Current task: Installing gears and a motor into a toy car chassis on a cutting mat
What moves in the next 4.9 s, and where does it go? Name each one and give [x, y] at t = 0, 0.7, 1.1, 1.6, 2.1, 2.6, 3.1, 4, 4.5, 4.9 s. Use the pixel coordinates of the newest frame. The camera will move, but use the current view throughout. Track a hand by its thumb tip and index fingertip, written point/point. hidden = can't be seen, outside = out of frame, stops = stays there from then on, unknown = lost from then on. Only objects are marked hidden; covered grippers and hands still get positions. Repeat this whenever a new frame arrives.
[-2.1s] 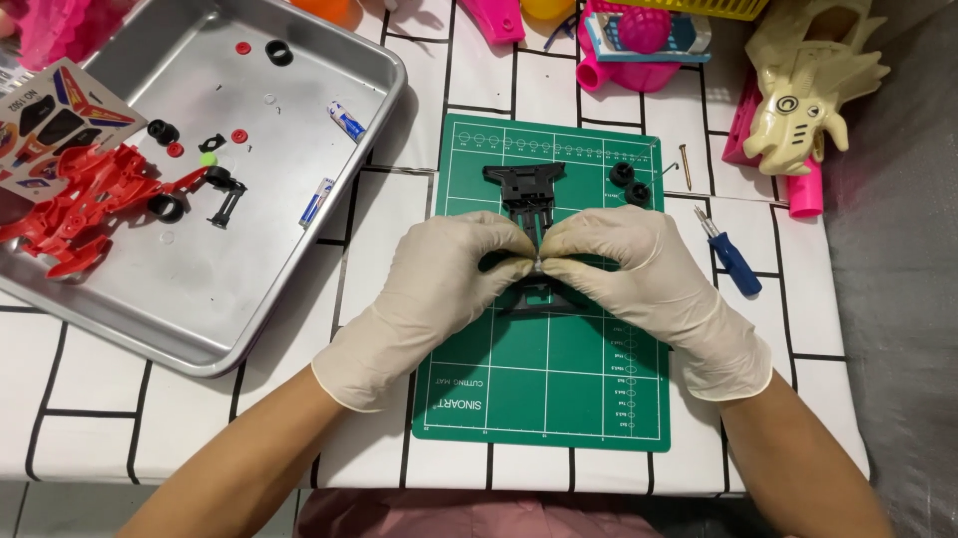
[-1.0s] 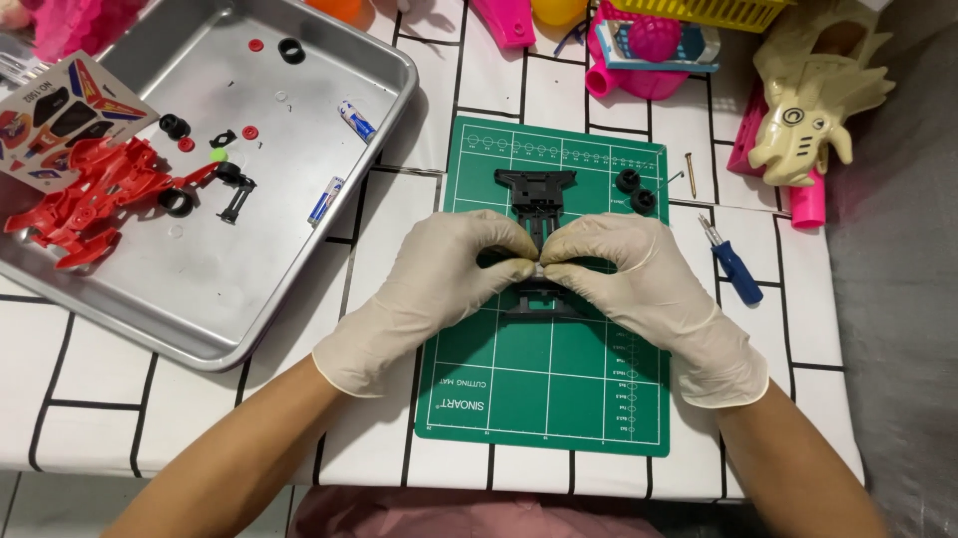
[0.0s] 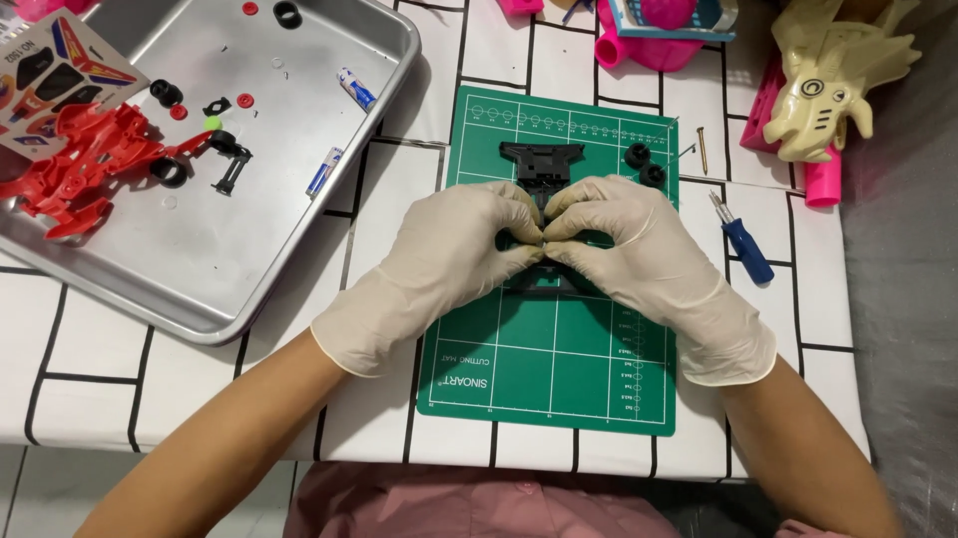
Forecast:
black wheel with metal axle: [653, 175] [653, 175] [653, 175] [653, 175] [653, 175] [653, 175] [653, 175] [654, 179] [649, 211] [623, 229]
left hand: [530, 253]/[539, 242] [528, 261]/[536, 252] [527, 260]/[536, 253] [535, 250]/[545, 226] [527, 258]/[538, 247] [525, 256]/[533, 244] [532, 233]/[521, 212] [536, 255]/[527, 201] [544, 258]/[534, 186] [550, 257]/[523, 171]
right hand: [549, 250]/[541, 245] [551, 252]/[555, 255] [556, 252]/[558, 255] [560, 247]/[543, 237] [553, 250]/[545, 246] [556, 251]/[552, 246] [724, 131]/[720, 117] [664, 175]/[666, 159] [656, 201]/[639, 200] [608, 233]/[598, 236]

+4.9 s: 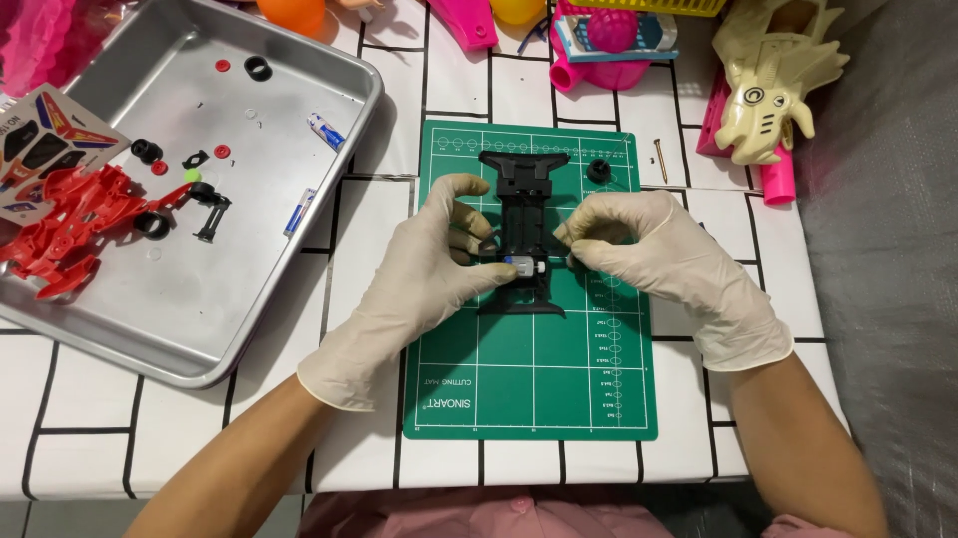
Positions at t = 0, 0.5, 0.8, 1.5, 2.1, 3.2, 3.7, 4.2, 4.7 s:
black toy car chassis: [524, 233] [522, 230] [520, 229] [512, 229] [505, 218] stops
small silver and blue motor: [521, 266] [516, 266] [515, 267] [507, 267] [505, 256] [505, 253] stops
left hand: [520, 275]/[488, 195] [511, 281]/[508, 222] [514, 274]/[506, 220] [502, 273]/[497, 220] [500, 263]/[485, 208] [500, 262]/[482, 210] [504, 255]/[478, 207] [500, 253]/[470, 199] [502, 248]/[470, 196]

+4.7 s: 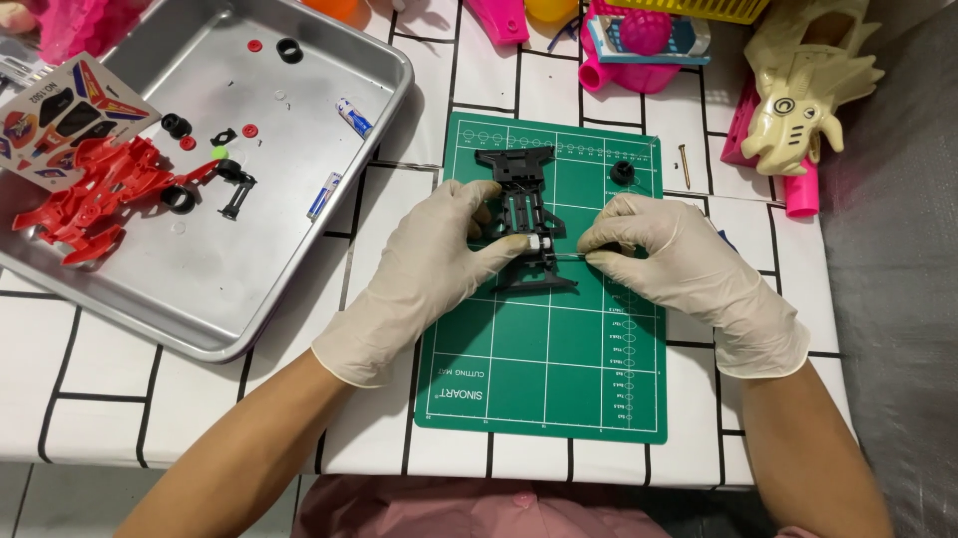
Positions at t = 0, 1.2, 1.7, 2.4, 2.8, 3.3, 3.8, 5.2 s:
black toy car chassis: [524, 217] [524, 217] [526, 217] [527, 222] [527, 222] [527, 222] [532, 189] [516, 183]
left hand: [524, 243]/[493, 189] [515, 240]/[499, 185] [517, 240]/[503, 187] [224, 158]/[215, 145] [221, 157]/[212, 128] [497, 212]/[514, 195] [545, 242]/[564, 236] [561, 251]/[566, 249]

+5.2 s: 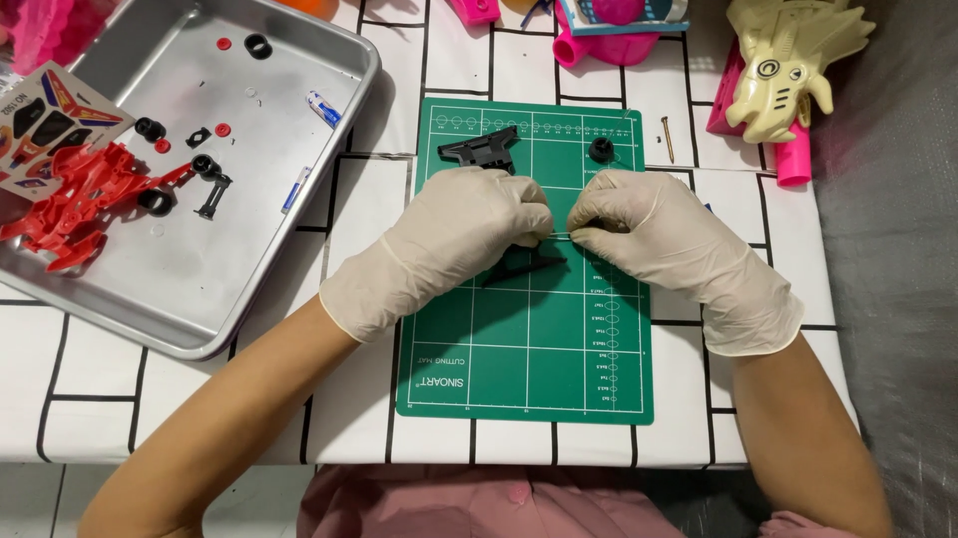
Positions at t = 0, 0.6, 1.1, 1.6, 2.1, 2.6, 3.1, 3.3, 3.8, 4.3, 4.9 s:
black toy car chassis: [486, 164] [485, 167] [499, 188] stops
black wheel with metal axle: [590, 229] [593, 228] [588, 230] [582, 231] [567, 240] [563, 248] [544, 249] [541, 249] [535, 250] stops
small green gear: hidden hidden [527, 241] [523, 241] [513, 240] [516, 241] [510, 234] stops
left hand: [537, 232]/[541, 230] [530, 233]/[539, 242] [516, 285]/[523, 234] [507, 278]/[517, 242] [499, 282]/[514, 241] [496, 281]/[515, 239] [502, 277]/[516, 241] [502, 275]/[511, 242] [499, 276]/[511, 244] [499, 286]/[504, 223] [505, 243]/[472, 183]
right hand: [579, 233]/[563, 229] [585, 232]/[567, 226] [581, 233]/[562, 226] [574, 234]/[555, 232] [565, 239]/[547, 240] [564, 245]/[553, 249] [555, 246]/[541, 251] [552, 242]/[538, 247] [552, 245]/[535, 257] [546, 246]/[533, 252] [546, 238]/[535, 244]

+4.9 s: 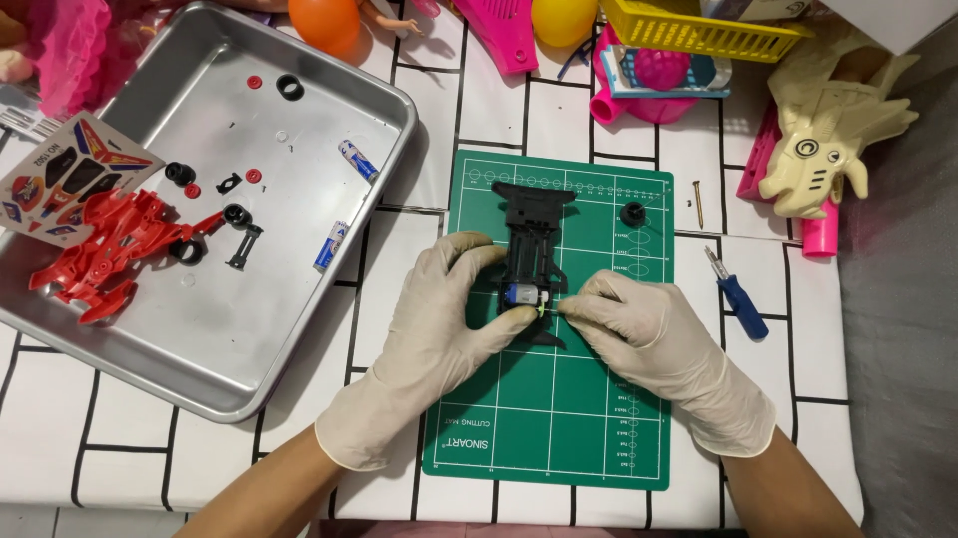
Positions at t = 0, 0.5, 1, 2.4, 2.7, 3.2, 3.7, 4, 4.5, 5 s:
black toy car chassis: [530, 263] [533, 264] [532, 264] [511, 254] stops
left hand: [534, 315]/[503, 249] [564, 323]/[537, 247] [554, 319]/[535, 240] [540, 317]/[519, 253] [545, 316]/[523, 251] [543, 317]/[521, 255] stops

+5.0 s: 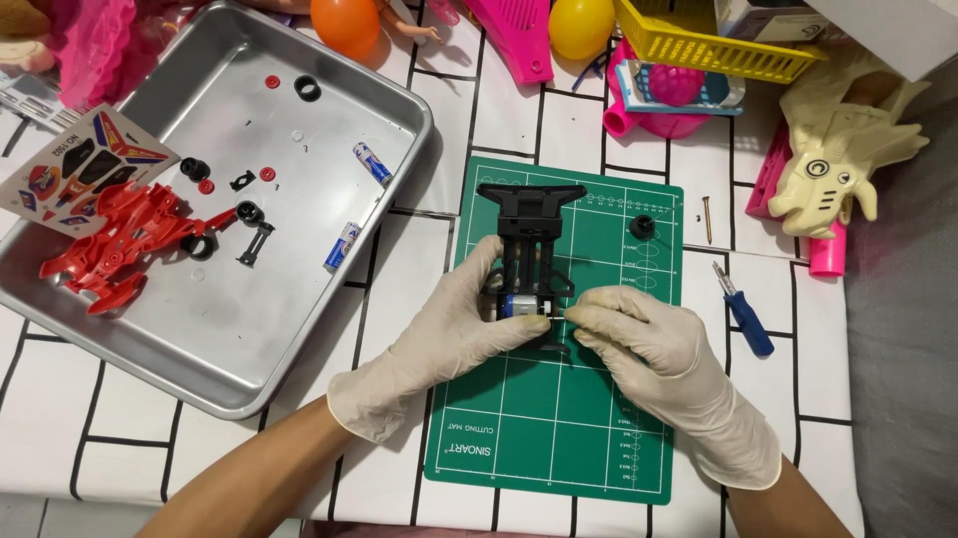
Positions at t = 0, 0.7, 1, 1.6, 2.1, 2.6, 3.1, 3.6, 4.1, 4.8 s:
left hand: [553, 330]/[533, 267] [550, 328]/[532, 266] [554, 329]/[536, 266] [552, 327]/[534, 265] [554, 328]/[534, 265] [554, 327]/[534, 265] [555, 330]/[534, 266] [553, 328]/[534, 264] [550, 329]/[535, 264] [529, 285]/[547, 260]
right hand: [575, 326]/[567, 320] [573, 328]/[566, 322] [569, 327]/[562, 319] [565, 329]/[557, 319] [578, 332]/[574, 296] [574, 336]/[571, 298] [564, 340]/[567, 305] [558, 338]/[561, 306] [558, 337]/[561, 305] [571, 332]/[575, 299]

